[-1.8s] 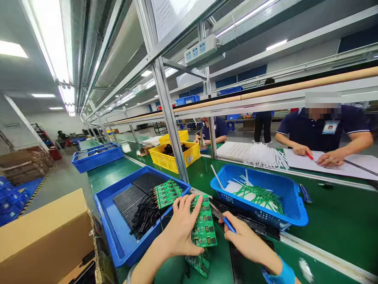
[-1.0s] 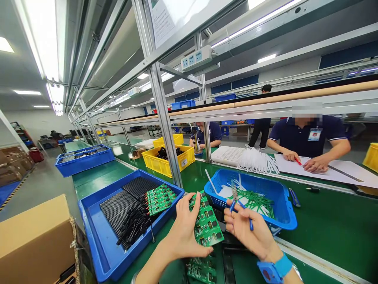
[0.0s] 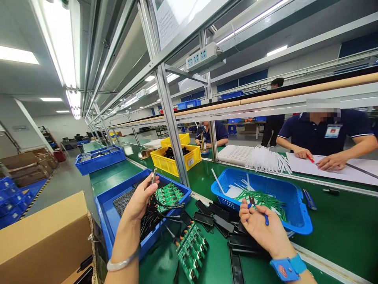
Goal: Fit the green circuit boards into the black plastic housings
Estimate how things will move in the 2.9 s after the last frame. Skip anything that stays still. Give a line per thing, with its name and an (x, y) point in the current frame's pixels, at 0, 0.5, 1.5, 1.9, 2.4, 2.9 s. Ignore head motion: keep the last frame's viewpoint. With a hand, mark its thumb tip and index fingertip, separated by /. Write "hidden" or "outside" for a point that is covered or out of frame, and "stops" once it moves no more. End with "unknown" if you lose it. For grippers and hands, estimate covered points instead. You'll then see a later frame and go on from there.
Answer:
blue-handled cutting pliers: (256, 207) (253, 208) (231, 226) (244, 205) (233, 225) (256, 190)
green circuit board panel with black cables: (192, 251) (192, 251) (210, 224) (213, 217) (211, 212) (186, 234)
left hand: (156, 182)/(160, 176) (169, 213)/(166, 186) (212, 250)/(208, 201) (218, 241)/(206, 193) (212, 226)/(201, 188) (181, 254)/(188, 212)
right hand: (253, 208)/(248, 200) (251, 210)/(245, 202) (235, 241)/(229, 238) (243, 222)/(234, 212) (243, 241)/(235, 235) (255, 204)/(251, 201)

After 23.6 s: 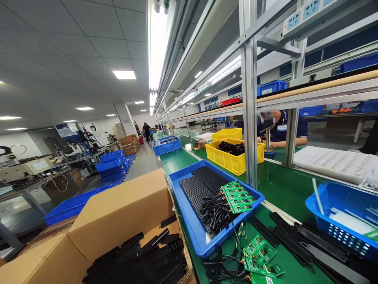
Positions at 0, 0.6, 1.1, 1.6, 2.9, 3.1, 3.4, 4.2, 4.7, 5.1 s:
green circuit board panel with black cables: hidden hidden outside (255, 251) (266, 254) stops

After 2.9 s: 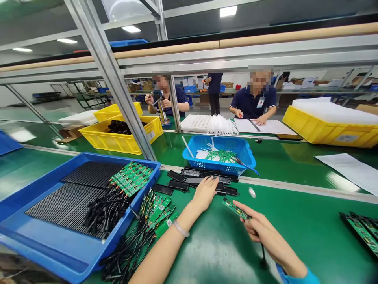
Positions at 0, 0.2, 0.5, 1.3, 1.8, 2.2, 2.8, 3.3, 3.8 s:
single green circuit board with cable: (236, 209) (242, 208) (227, 209) (221, 211) (218, 214) (219, 217) (220, 217) (221, 218) (214, 211)
black plastic housing: (214, 185) (213, 192) (221, 218) (220, 214) (217, 215) (219, 218) (220, 219) (220, 220) (214, 213)
left hand: (215, 193)/(220, 179) (221, 199)/(219, 184) (218, 200)/(225, 206) (219, 208)/(213, 192) (222, 210)/(212, 196) (225, 213)/(215, 200) (228, 218)/(213, 199) (215, 204)/(215, 204) (219, 208)/(206, 193)
right hand: (242, 216)/(233, 202) (248, 221)/(241, 198) (236, 222)/(229, 206) (234, 225)/(227, 212) (226, 226)/(225, 211) (224, 222)/(219, 228) (225, 221)/(222, 230) (224, 222)/(218, 225) (225, 226)/(232, 237)

